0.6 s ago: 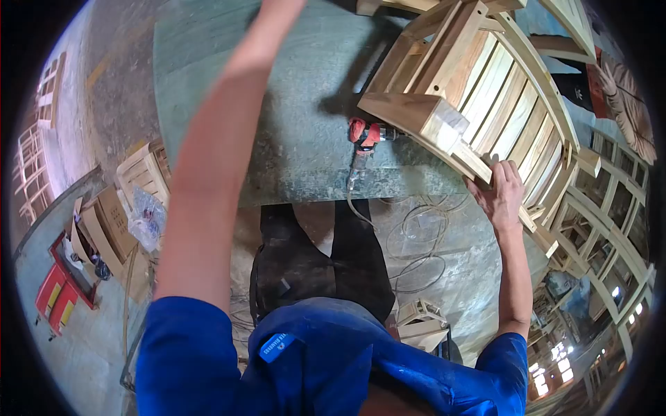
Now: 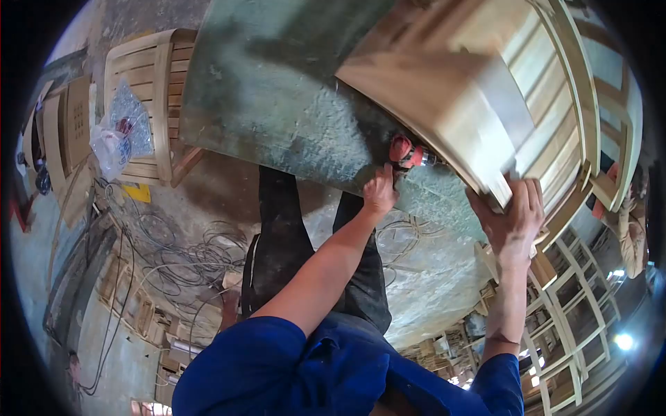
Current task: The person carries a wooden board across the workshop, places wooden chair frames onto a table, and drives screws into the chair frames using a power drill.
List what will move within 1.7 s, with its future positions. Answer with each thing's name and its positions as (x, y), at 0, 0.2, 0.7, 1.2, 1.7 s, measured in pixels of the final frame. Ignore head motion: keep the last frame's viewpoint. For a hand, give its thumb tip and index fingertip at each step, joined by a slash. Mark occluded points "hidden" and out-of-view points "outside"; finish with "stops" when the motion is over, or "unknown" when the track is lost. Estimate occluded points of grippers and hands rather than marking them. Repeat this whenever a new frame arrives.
wooden slatted chair frame: (494, 104) (467, 61) (439, 41) stops
red power drill: (404, 157) (386, 145) (332, 148) (343, 137) (354, 129)
left hand: (392, 186)/(387, 167) (384, 178)/(378, 165) (344, 193)/(337, 190) (110, 148)/(110, 149) (117, 138)/(116, 137)
right hand: (479, 188)/(505, 185) (410, 131)/(444, 117) (326, 182)/(360, 156) (300, 167)/(301, 149) (311, 153)/(314, 137)

